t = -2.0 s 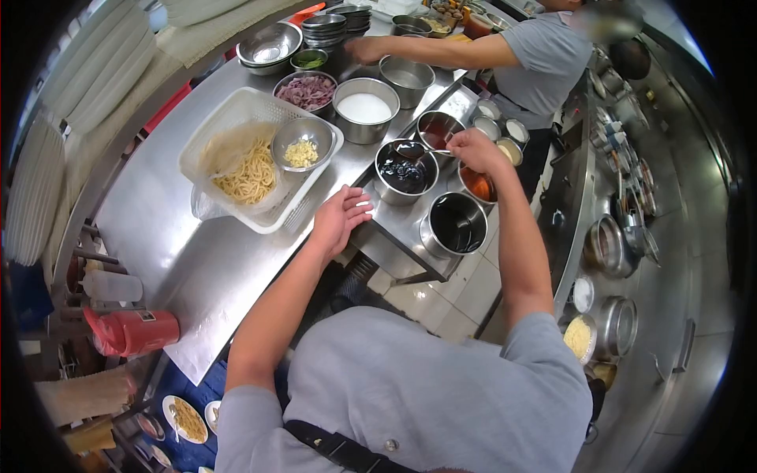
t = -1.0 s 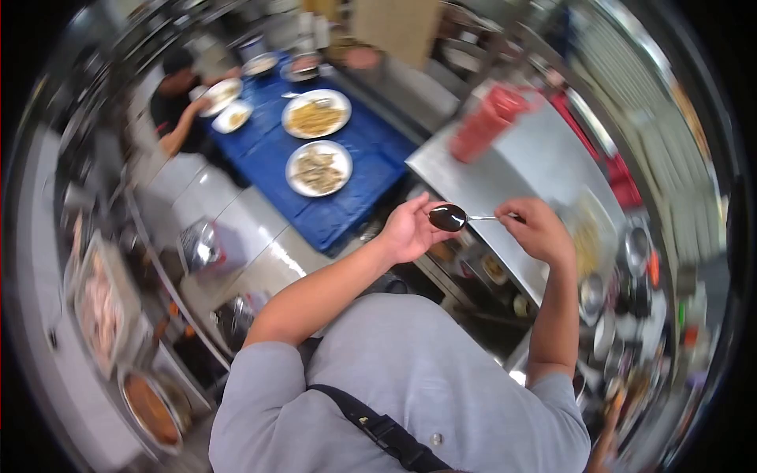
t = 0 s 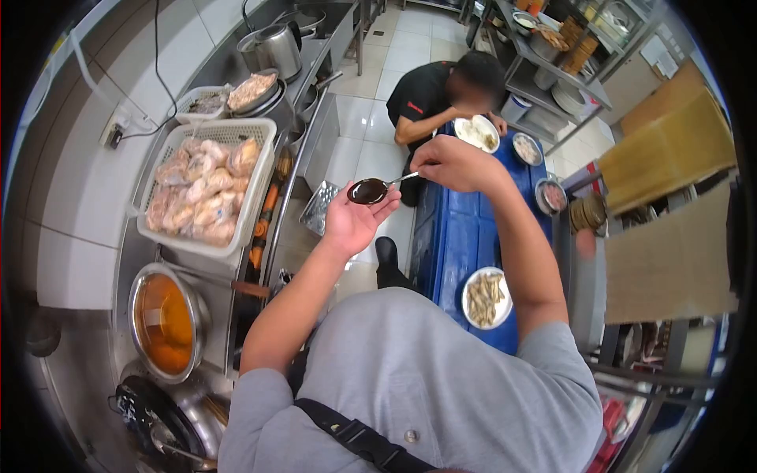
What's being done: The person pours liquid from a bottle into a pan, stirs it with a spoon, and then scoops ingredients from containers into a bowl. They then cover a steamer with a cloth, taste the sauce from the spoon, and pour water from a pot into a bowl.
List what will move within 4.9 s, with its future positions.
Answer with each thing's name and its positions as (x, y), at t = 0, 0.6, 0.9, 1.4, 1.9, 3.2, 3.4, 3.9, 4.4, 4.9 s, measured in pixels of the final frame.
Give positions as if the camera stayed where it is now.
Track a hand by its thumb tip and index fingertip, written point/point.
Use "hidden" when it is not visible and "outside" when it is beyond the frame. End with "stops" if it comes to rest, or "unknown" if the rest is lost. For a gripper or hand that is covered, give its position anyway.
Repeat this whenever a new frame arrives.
metal spoon: (383, 186) (383, 49) (381, 24) outside outside outside outside outside outside outside
left hand: (354, 183)/(380, 183) (364, 61)/(384, 59) (364, 30)/(381, 29) outside outside outside stops
right hand: (424, 172)/(419, 170) (410, 38)/(406, 40) (403, 16)/(400, 18) outside outside outside outside outside stops

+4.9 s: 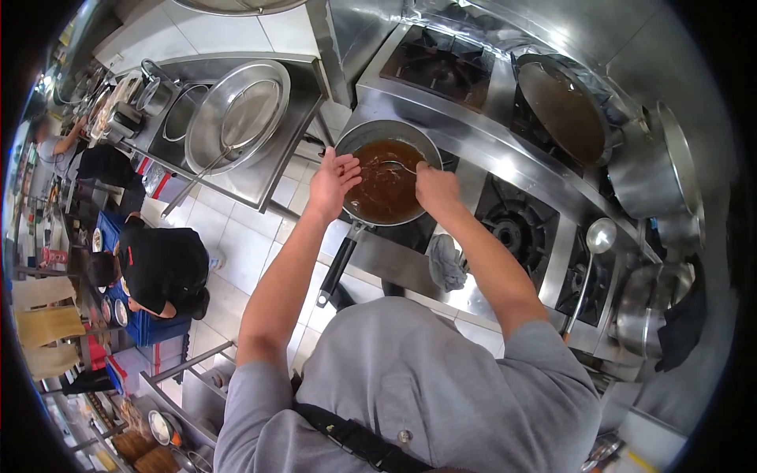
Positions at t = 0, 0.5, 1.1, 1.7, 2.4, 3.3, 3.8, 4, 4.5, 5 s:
metal spoon: (399, 167) (392, 163) (387, 167) (388, 161) (391, 168) (411, 186) (390, 193) (386, 175) (404, 191) (403, 184)
left hand: (329, 148)/(351, 156) (325, 143)/(359, 146) (347, 140)/(360, 138) (328, 137)/(357, 135) (331, 138)/(357, 132) (309, 172)/(339, 170) (250, 278)/(266, 281) (264, 320)/(267, 328) (279, 313)/(281, 315) (423, 312)/(420, 300)
right hand: (423, 184)/(425, 176) (419, 183)/(420, 183) (416, 186)/(418, 185) (414, 187)/(415, 188) (420, 189)/(418, 188) (431, 193)/(429, 192) (410, 200)/(412, 198) (399, 192)/(400, 191) (412, 197)/(417, 196) (419, 194)/(421, 191)

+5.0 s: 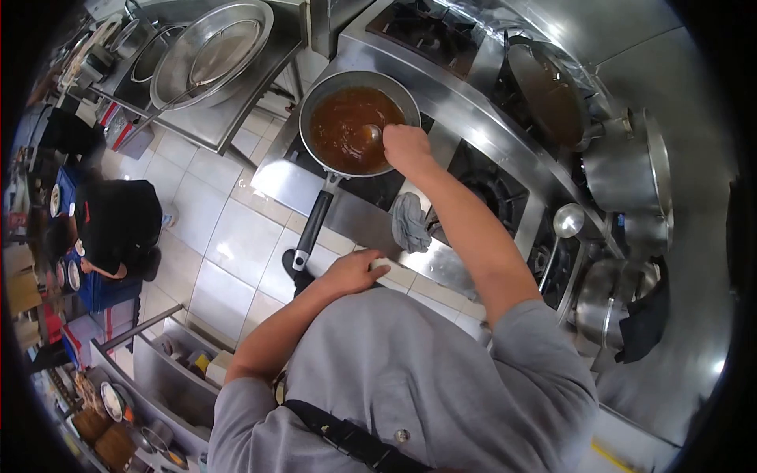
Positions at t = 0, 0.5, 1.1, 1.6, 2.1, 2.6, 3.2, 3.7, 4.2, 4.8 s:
metal spoon: (375, 134) (362, 140) (361, 142) (371, 119) (370, 119) (194, 256) (157, 448) (158, 448) hidden hidden
grey rag: (410, 222) (409, 228) (426, 240) stops
left hand: (385, 271)/(382, 259) (414, 243)/(417, 235) (433, 258)/(445, 244) (422, 264)/(437, 247) (389, 282)/(397, 261) (242, 361)/(236, 352) (206, 467)/(203, 470) outside (105, 396)/(93, 394) unknown
right hand: (391, 146)/(393, 144) (378, 152)/(380, 150) (382, 148)/(383, 145) (396, 132)/(397, 132) (401, 133)/(404, 133) (220, 266)/(226, 266) (159, 446)/(161, 445) outside (205, 320)/(211, 316) (283, 228)/(288, 230)

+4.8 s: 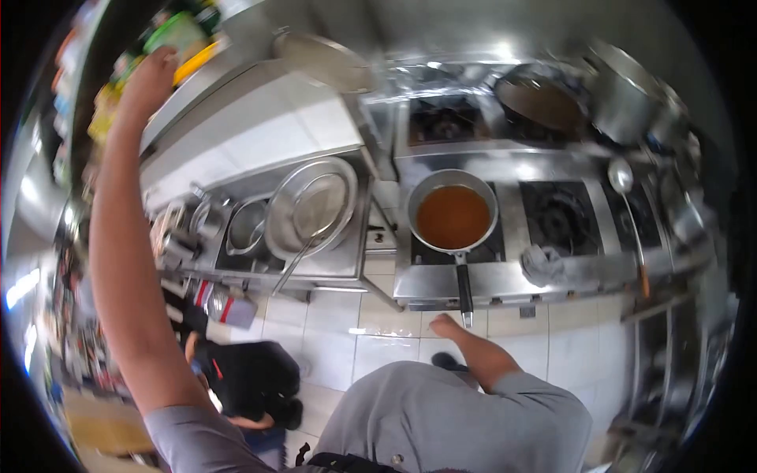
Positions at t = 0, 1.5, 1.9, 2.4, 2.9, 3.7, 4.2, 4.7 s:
yellow gas lighter: (195, 63) (429, 269) (438, 262) (383, 363) (174, 45) (200, 59) (200, 59) hidden
left hand: (173, 56)/(173, 48) (430, 281)/(428, 277) (438, 273)/(436, 270) (369, 372)/(377, 352) (166, 62)/(158, 56) (342, 110)/(300, 71) (569, 316)/(573, 297) (568, 274)/(561, 270)
right hand: (428, 325)/(432, 327) (422, 320)/(428, 320) (528, 378)/(532, 378) (465, 432)/(468, 431) (500, 389)/(505, 385) (535, 427)/(535, 425) (580, 383)/(575, 385) unknown

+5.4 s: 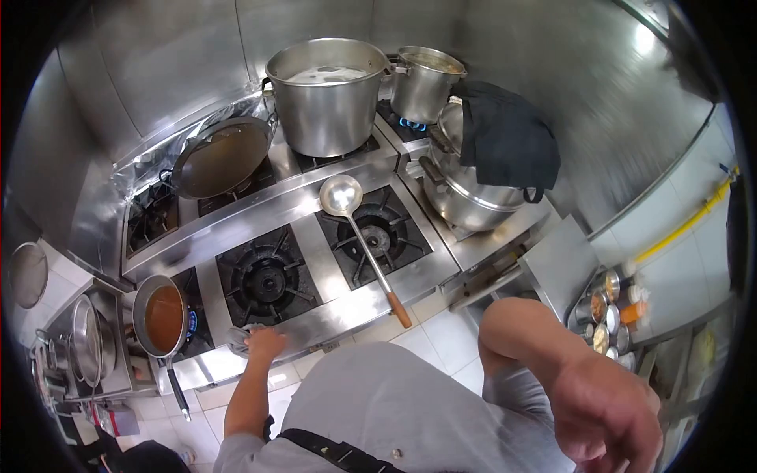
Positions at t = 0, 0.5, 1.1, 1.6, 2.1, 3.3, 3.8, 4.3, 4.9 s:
grey rag: (242, 339) (261, 338) stops
left hand: (284, 339)/(273, 334) (321, 342)/(316, 342) (290, 414)/(289, 411) (350, 386)/(348, 385) (369, 372)/(366, 372) (367, 387)/(362, 386) (371, 383)/(368, 385) (373, 382)/(369, 386) (379, 380)/(376, 383)
right hand: outside (437, 295)/(433, 301) (486, 227)/(489, 222) (517, 148)/(532, 129) (544, 113)/(549, 108) (567, 98)/(564, 105) (555, 133)/(555, 136) (553, 126)/(555, 123) (520, 165)/(520, 151)

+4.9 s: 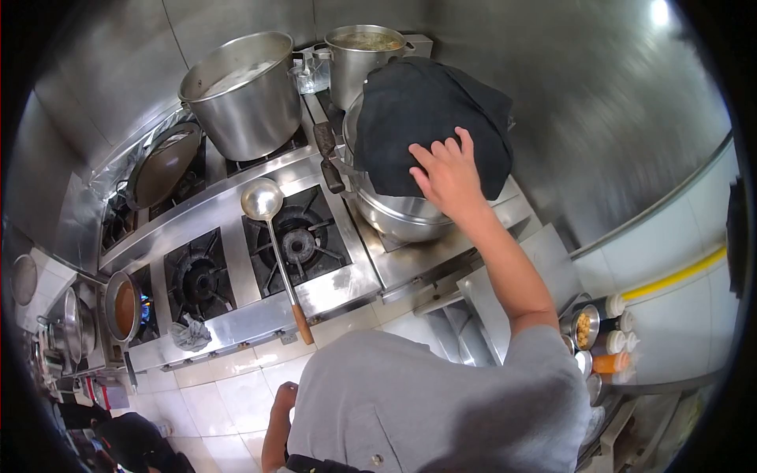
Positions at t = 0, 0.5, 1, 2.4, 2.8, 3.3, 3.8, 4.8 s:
black apron cloth: (432, 128) (429, 120) (426, 123) (430, 142) (438, 131) (447, 138) (433, 123) (431, 137)
cream towel: hidden hidden hidden (510, 111) (530, 102) (566, 45) (581, 120) (570, 275)
left hand: (298, 386)/(297, 388) (298, 391)/(297, 393) (297, 387)/(296, 388) (491, 94)/(487, 85) (477, 50)/(470, 50) (471, 63)/(467, 56) unknown
right hand: (419, 170)/(418, 149) (438, 125)/(440, 136) (504, 81)/(489, 78) (496, 115)/(504, 130) (531, 82)/(520, 82) (631, 11)/(623, 4) unknown

